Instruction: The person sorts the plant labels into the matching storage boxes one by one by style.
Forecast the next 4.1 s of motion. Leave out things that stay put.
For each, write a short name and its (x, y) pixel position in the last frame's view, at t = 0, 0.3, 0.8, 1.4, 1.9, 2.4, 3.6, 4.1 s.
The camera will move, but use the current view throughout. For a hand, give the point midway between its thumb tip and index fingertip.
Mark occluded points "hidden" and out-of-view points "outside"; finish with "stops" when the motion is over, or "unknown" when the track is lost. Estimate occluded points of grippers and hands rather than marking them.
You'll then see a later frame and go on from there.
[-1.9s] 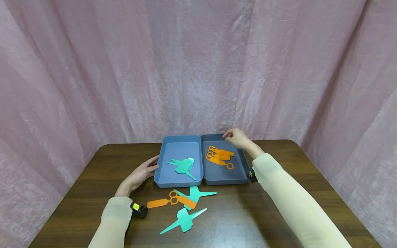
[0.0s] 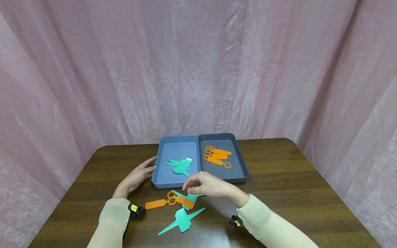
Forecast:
green T-shaped plant label: (178, 221) (178, 221) (178, 221) (178, 221) (178, 220) (180, 220) (186, 183) (189, 162)

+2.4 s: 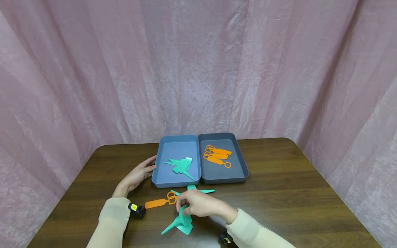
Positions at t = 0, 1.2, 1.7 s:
green T-shaped plant label: (181, 220) (186, 183) (189, 162)
right hand: (180, 212) (185, 178) (186, 157)

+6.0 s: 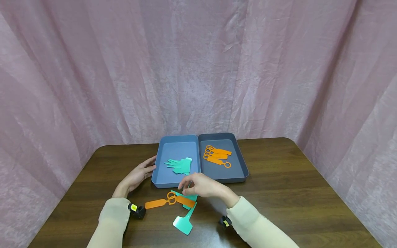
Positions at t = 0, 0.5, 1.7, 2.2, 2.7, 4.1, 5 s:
orange ring-top plant label: (182, 200) (182, 200) (182, 205) (183, 205) (184, 205) (195, 185) (224, 159)
right hand: (180, 190) (180, 199) (186, 202) (183, 205) (183, 206) (195, 185) (222, 160)

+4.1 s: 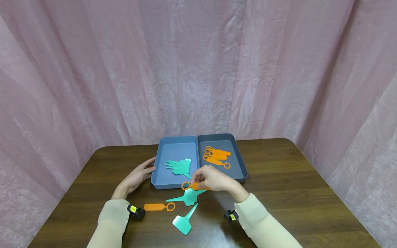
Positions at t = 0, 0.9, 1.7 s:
orange ring-top plant label: (195, 186) (223, 160) (226, 149)
right hand: (194, 186) (221, 161) (222, 146)

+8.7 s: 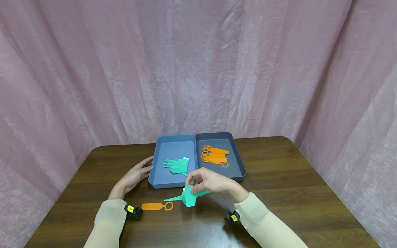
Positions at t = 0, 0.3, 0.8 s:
green T-shaped plant label: (193, 195) (196, 186) (194, 179)
right hand: (187, 189) (190, 181) (191, 173)

